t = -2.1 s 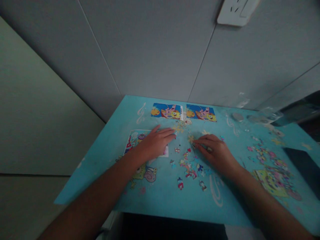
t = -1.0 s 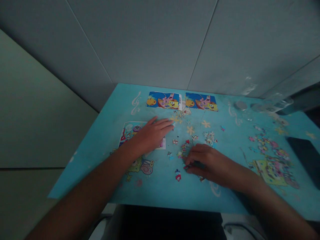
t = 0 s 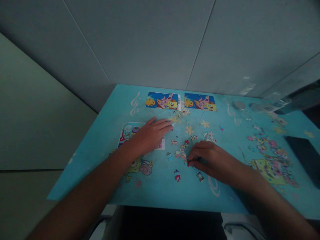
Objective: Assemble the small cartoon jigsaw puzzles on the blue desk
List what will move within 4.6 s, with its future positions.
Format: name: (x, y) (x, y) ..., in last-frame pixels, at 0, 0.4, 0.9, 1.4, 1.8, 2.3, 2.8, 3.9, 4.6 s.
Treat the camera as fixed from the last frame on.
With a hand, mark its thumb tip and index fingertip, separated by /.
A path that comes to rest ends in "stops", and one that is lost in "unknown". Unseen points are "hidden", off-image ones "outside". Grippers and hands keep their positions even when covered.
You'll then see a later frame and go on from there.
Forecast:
red and dark blue jigsaw piece: (177, 177) (177, 177) (176, 177) (177, 173) (180, 156) (181, 165) stops
left hand: (160, 135)/(173, 128) (160, 135)/(173, 128) (161, 134)/(173, 128) (159, 135)/(172, 128) (165, 135)/(173, 131) (165, 135)/(174, 130) (166, 134)/(175, 128) (164, 135)/(175, 130) (168, 135)/(179, 127)
right hand: (191, 164)/(190, 164) (190, 165)/(186, 164) (180, 181)/(174, 175) (178, 177)/(180, 174) (184, 160)/(177, 159) (188, 145)/(186, 141) (196, 144)/(190, 138) (191, 150)/(187, 150) (184, 170)/(181, 166)

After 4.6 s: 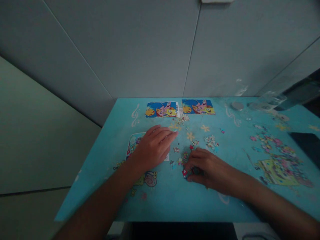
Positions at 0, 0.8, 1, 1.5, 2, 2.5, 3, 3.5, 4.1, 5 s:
red and white jigsaw piece: hidden (192, 171) (192, 171) (192, 171) (190, 164) (175, 137) stops
left hand: (169, 143)/(179, 134) (167, 141)/(173, 137) (168, 142)/(174, 137) (168, 143)/(173, 138) (169, 141)/(174, 135) (170, 142)/(175, 137) (172, 146)/(176, 143) (172, 147)/(177, 144) (169, 143)/(177, 136) (167, 143)/(176, 135)
right hand: (188, 178)/(186, 174) (194, 157)/(193, 158) (196, 160)/(197, 162) (194, 173)/(194, 172) (192, 164)/(190, 166) (178, 138)/(176, 139) (183, 139)/(180, 139) (180, 141)/(177, 139) (179, 140)/(176, 138) (179, 145)/(176, 140)

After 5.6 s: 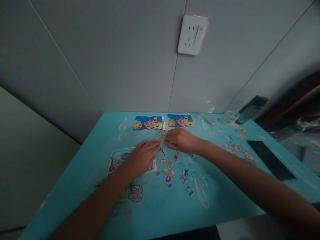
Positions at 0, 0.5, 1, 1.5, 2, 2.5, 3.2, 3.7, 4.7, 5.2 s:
right hand: (167, 143)/(168, 146) (165, 155)/(163, 151) (164, 148)/(165, 148) (169, 154)/(169, 154) (217, 165)/(215, 166) (187, 152)/(186, 154) (182, 163)/(176, 160) (173, 188)/(168, 181) (188, 156)/(183, 154) (185, 158)/(182, 158)

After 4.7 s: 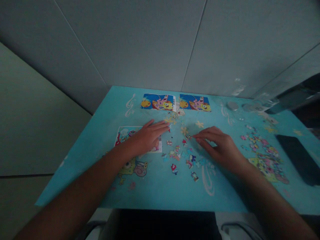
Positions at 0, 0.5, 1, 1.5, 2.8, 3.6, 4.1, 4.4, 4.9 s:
red and white jigsaw piece: (220, 152) (220, 152) (220, 152) (220, 152) (220, 152) (220, 150) (201, 139) (179, 125) (178, 126)
right hand: (199, 142)/(193, 139) (195, 144)/(191, 144) (194, 143)/(189, 142) (180, 166)/(176, 163) (174, 202)/(176, 200) (222, 153)/(219, 150) (205, 144)/(198, 136) (177, 126)/(176, 125) (178, 125)/(179, 125)

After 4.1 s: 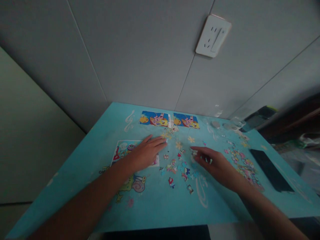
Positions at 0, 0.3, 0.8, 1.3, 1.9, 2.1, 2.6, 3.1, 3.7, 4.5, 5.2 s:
red and white jigsaw piece: (194, 152) (175, 140) (174, 141) (173, 143) (167, 145) stops
right hand: (197, 157)/(191, 149) (173, 141)/(172, 139) (174, 140)/(174, 139) (174, 140)/(174, 142) (169, 148)/(166, 148) (169, 148)/(166, 147) (168, 148)/(168, 151) (170, 151)/(170, 151) (171, 150)/(172, 149) (172, 148)/(172, 148) (188, 151)/(181, 148)

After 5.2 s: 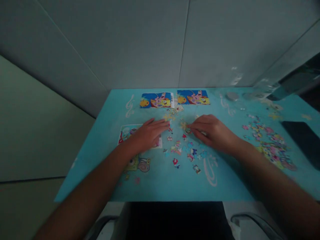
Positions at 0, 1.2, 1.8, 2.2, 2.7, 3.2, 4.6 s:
red jigsaw piece: (185, 136) (176, 132) (173, 130) stops
right hand: (194, 131)/(185, 129) (175, 133)/(176, 135) (176, 133)/(173, 133) (175, 136)/(170, 135) (175, 137)/(170, 135) (175, 135)/(169, 133) (177, 156)/(168, 150)

